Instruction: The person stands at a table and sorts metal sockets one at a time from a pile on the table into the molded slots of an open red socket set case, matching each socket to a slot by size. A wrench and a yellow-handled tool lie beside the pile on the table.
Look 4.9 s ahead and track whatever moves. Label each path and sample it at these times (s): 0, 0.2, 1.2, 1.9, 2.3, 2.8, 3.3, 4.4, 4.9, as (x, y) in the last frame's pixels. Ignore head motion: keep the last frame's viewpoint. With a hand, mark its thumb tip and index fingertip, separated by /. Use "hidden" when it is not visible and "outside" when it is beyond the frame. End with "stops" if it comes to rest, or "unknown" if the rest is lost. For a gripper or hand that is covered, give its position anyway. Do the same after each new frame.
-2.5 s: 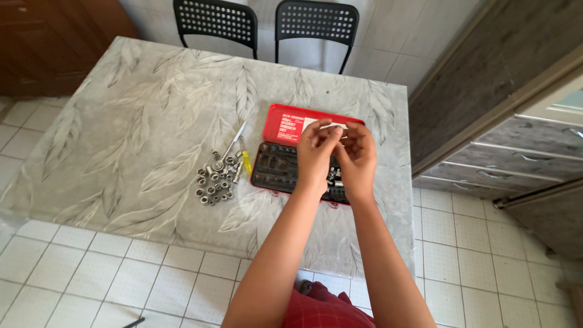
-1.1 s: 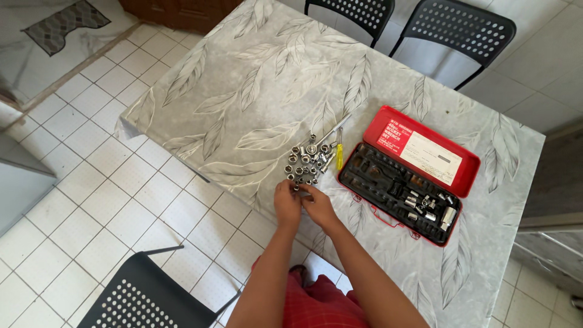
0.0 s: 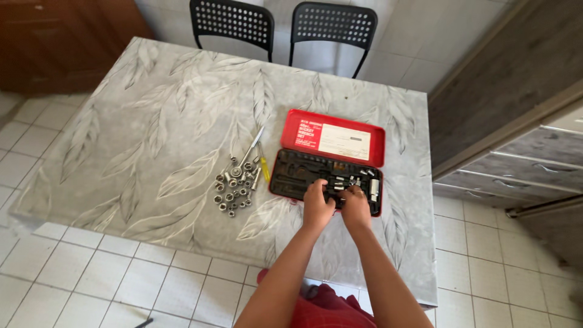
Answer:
short chrome socket: hidden hidden (347, 171) (360, 157) (373, 155) (375, 154) (367, 156) (250, 216) (238, 218)
left hand: (330, 198)/(325, 183) (332, 201)/(329, 187) (334, 172)/(341, 180) (345, 155)/(351, 156) (345, 153)/(356, 156) (340, 155)/(348, 156) (339, 157)/(347, 158) (249, 218)/(254, 220) (234, 228)/(239, 227)
right hand: (346, 201)/(339, 194) (347, 200)/(344, 197) (345, 180)/(352, 169) (356, 165)/(370, 150) (371, 160)/(375, 147) (382, 158)/(372, 152) (375, 158)/(370, 155) (246, 219)/(245, 206) (231, 227)/(225, 216)

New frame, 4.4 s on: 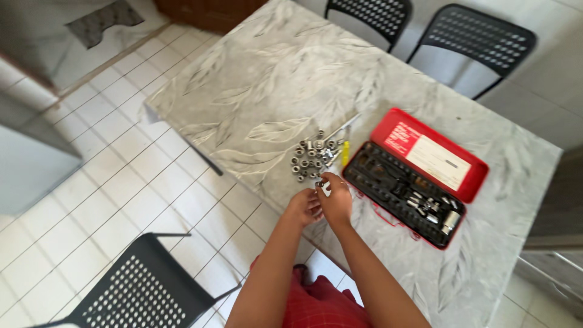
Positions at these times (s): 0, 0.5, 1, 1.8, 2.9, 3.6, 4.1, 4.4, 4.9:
short chrome socket: (325, 188) (314, 186) (303, 183) stops
tiny chrome socket: hidden hidden hidden hidden (436, 179) (447, 182) (447, 184) (459, 184) (428, 178)
left hand: (314, 192)/(318, 195) (298, 194)/(303, 195) (301, 189)/(304, 191) (376, 189)/(377, 190) (434, 176)/(436, 172) (438, 182)/(440, 183) (441, 186)/(444, 184) (443, 181)/(445, 182) (401, 192)/(401, 188)
right hand: (318, 190)/(322, 177) (302, 190)/(301, 178) (309, 186)/(308, 171) (421, 208)/(418, 195) (448, 183)/(440, 180) (446, 187)/(445, 181) (447, 189)/(450, 182) (456, 189)/(457, 183) (422, 181)/(424, 178)

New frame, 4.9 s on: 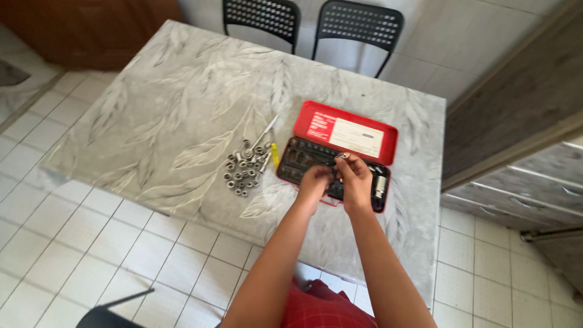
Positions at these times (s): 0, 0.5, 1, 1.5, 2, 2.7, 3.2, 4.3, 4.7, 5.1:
tiny chrome socket: (344, 157) (270, 193) (250, 197) (253, 197) (256, 189) stops
large long chrome socket: (380, 187) (380, 187) (380, 187) (380, 187) (380, 187) (380, 187) (382, 180) (379, 104) (387, 101) (389, 99)
left hand: (331, 177)/(331, 172) (260, 201)/(260, 203) (240, 206)/(243, 207) (244, 207)/(248, 208) (288, 190)/(292, 186) (357, 187)/(361, 182) (359, 185)/(362, 181) (375, 105)/(370, 96) (369, 97)/(370, 93) (360, 105)/(375, 109)
right hand: (339, 161)/(340, 158) (269, 198)/(273, 190) (252, 204)/(253, 195) (255, 206)/(256, 194) (296, 188)/(296, 182) (377, 189)/(391, 173) (374, 183)/(381, 177) (385, 120)/(384, 106) (407, 105)/(394, 108) (382, 115)/(389, 95)

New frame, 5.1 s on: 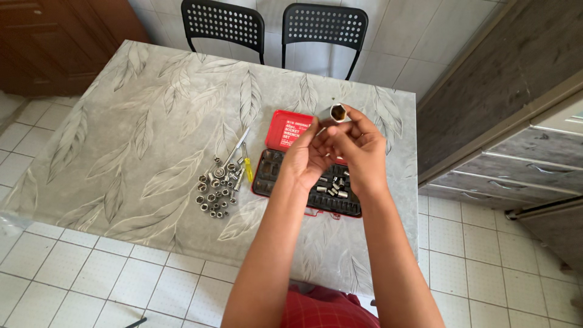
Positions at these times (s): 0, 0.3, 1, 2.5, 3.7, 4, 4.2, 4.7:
large long chrome socket: (335, 114) (329, 124) (335, 127) (249, 207) (234, 206) stops
left hand: (312, 120)/(328, 121) (314, 122)/(326, 121) (327, 127)/(324, 109) (238, 218)/(231, 206) (276, 186)/(274, 174) (301, 181)/(302, 171) (307, 182)/(307, 173) (302, 184)/(303, 175)
right hand: (331, 131)/(336, 108) (326, 139)/(332, 116) (326, 140)/(335, 123) (247, 217)/(248, 202) (312, 184)/(311, 178) (327, 193)/(325, 185) (326, 194)/(326, 185) (321, 188)/(331, 184)

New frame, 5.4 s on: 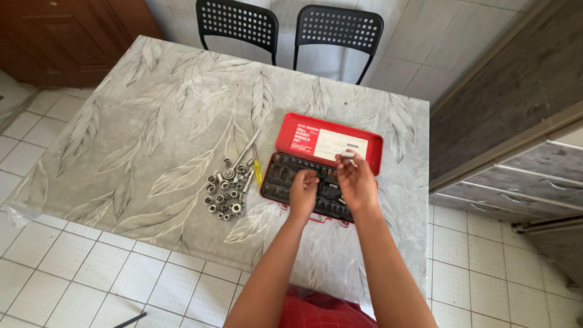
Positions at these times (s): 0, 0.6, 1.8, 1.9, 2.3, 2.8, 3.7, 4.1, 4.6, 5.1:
medium chrome socket: (348, 156) (345, 146) (345, 149) (342, 150) (307, 165) (264, 204) hidden hidden hidden hidden
slim chrome socket: hidden hidden hidden hidden hidden hidden hidden hidden (340, 182) (346, 146)
left hand: (314, 181)/(313, 174) (331, 154)/(335, 146) (335, 152)/(332, 146) (331, 155)/(327, 149) (298, 166)/(297, 165) (267, 214)/(270, 216) (279, 213)/(282, 217) (316, 198)/(320, 198) (322, 197)/(327, 194) (338, 154)/(335, 143)
right hand: (357, 157)/(350, 151) (350, 154)/(356, 141) (342, 160)/(349, 139) (337, 159)/(345, 138) (306, 171)/(308, 160) (260, 210)/(259, 200) (268, 194)/(268, 185) (327, 182)/(339, 182) (332, 185)/(342, 180) (355, 148)/(344, 147)

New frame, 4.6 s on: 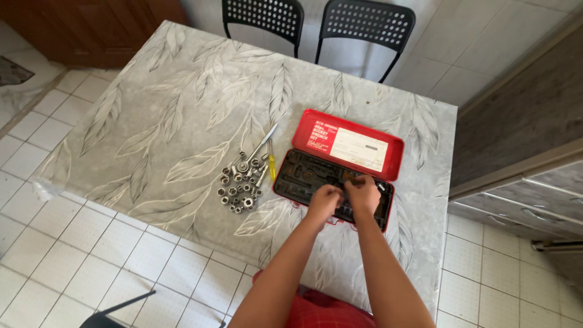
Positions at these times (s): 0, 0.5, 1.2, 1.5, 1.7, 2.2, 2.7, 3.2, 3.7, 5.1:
slim chrome socket: (356, 181) (367, 146) (362, 146) (361, 147) (361, 145) (359, 144) (340, 150) (287, 195) (262, 205) hidden
left hand: (336, 195)/(341, 193) (359, 155)/(357, 142) (360, 155)/(361, 139) (355, 154)/(362, 138) (357, 155)/(363, 136) (363, 150)/(363, 138) (342, 164)/(340, 150) (286, 199)/(286, 199) (267, 211)/(268, 211) (338, 204)/(343, 203)
right hand: (348, 184)/(358, 180) (377, 150)/(366, 147) (368, 151)/(368, 140) (364, 155)/(368, 139) (363, 154)/(369, 137) (365, 153)/(369, 136) (344, 155)/(342, 145) (286, 192)/(284, 191) (263, 206)/(264, 199) (365, 200)/(370, 198)

